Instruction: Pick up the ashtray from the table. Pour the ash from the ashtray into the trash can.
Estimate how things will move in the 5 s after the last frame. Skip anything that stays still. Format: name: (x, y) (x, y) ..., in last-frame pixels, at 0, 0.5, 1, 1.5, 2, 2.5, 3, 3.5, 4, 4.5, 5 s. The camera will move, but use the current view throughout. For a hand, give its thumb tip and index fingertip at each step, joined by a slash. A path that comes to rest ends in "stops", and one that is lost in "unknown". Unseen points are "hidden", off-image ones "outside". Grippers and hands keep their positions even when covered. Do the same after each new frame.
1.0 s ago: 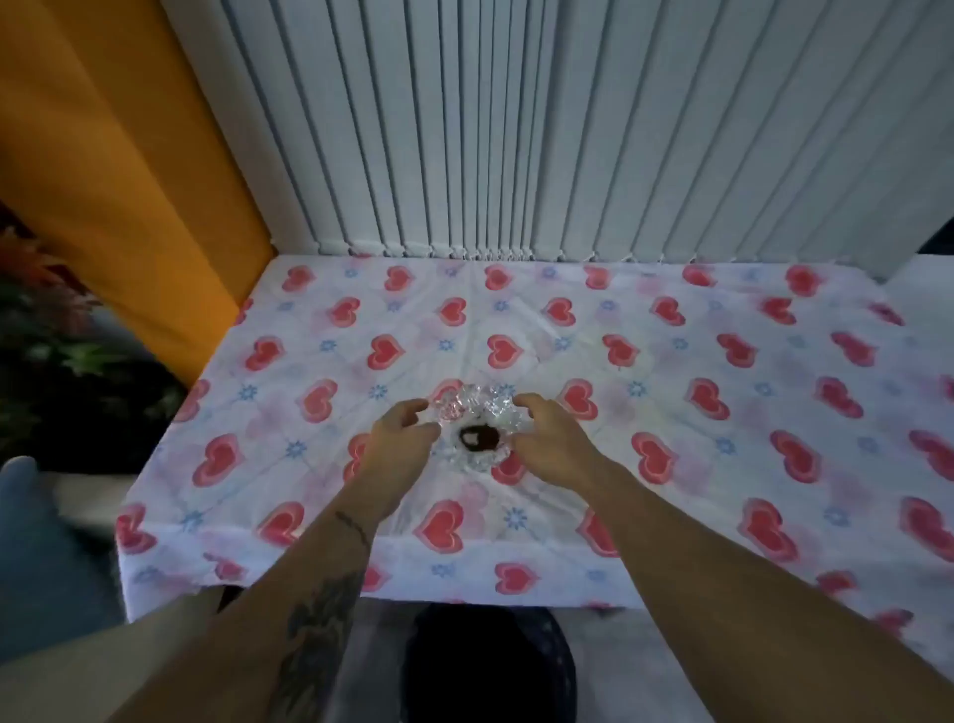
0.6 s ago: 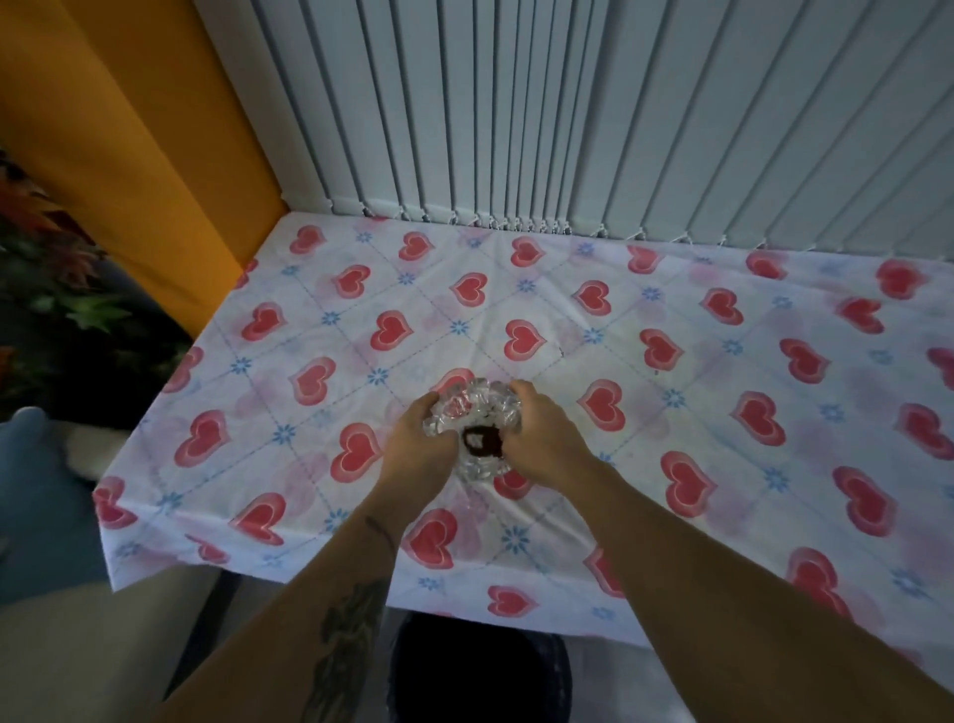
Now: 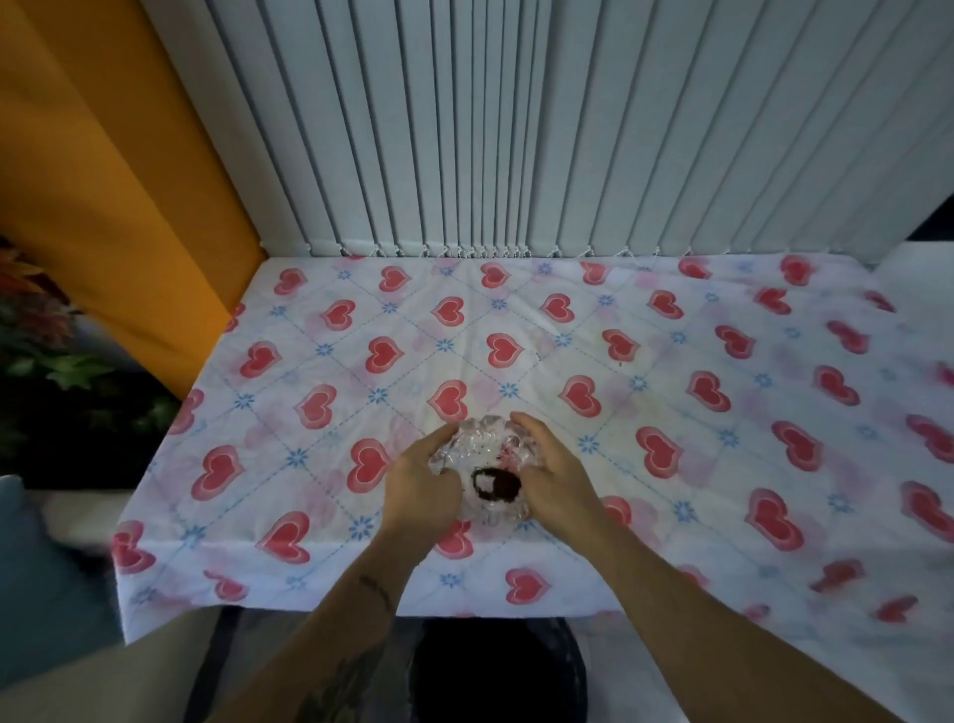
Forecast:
clear glass ashtray: (487, 470) (432, 683) outside (502, 672) (493, 670) (473, 668) (475, 673) (483, 672) (483, 676) (478, 671) (486, 673)
left hand: (438, 478)/(449, 421) (371, 657)/(410, 599) (428, 700)/(450, 672) (473, 668)/(485, 647) (425, 653)/(441, 624) (432, 654)/(448, 620) (437, 634)/(446, 623) (469, 652)/(475, 639) (469, 660)/(480, 639) (460, 656)/(471, 639) (454, 652)/(464, 636)
right hand: (524, 468)/(509, 416) (474, 712)/(472, 604) outside/(489, 703) (512, 694)/(519, 647) (504, 684)/(505, 650) (492, 694)/(476, 665) (494, 695)/(477, 669) (493, 695)/(493, 654) (497, 699)/(491, 656) (497, 684)/(484, 648) (504, 688)/(496, 673)

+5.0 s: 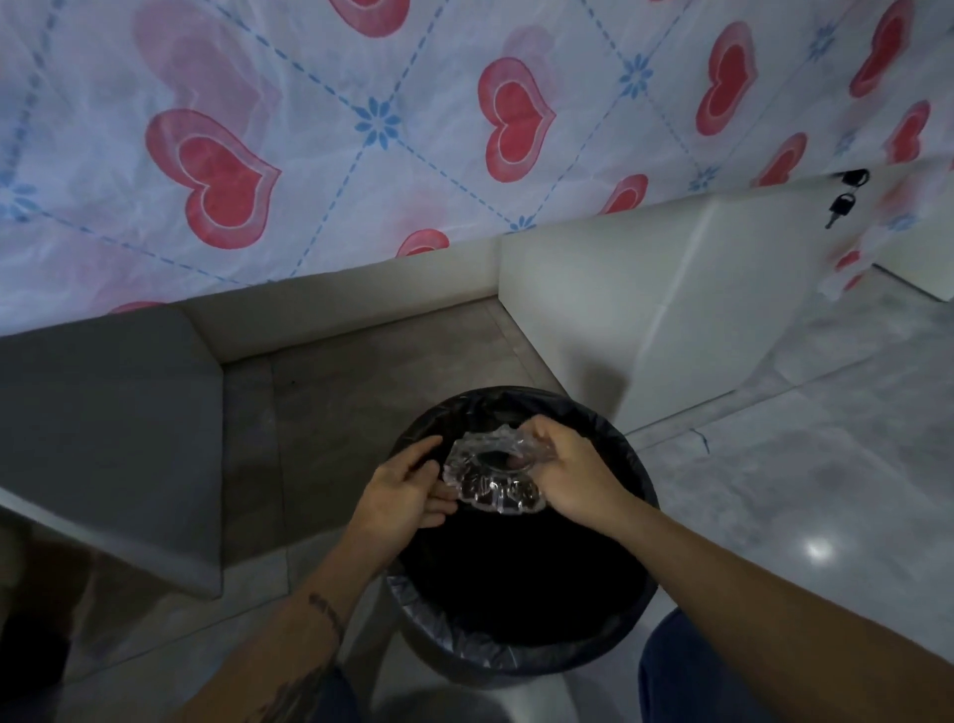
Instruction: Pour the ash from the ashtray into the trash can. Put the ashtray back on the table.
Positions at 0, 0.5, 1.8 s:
clear glass ashtray: (496, 470) (497, 476) outside
left hand: (438, 461)/(447, 440) (445, 463)/(471, 407) outside
right hand: (530, 473)/(512, 453) (527, 480)/(514, 449) outside

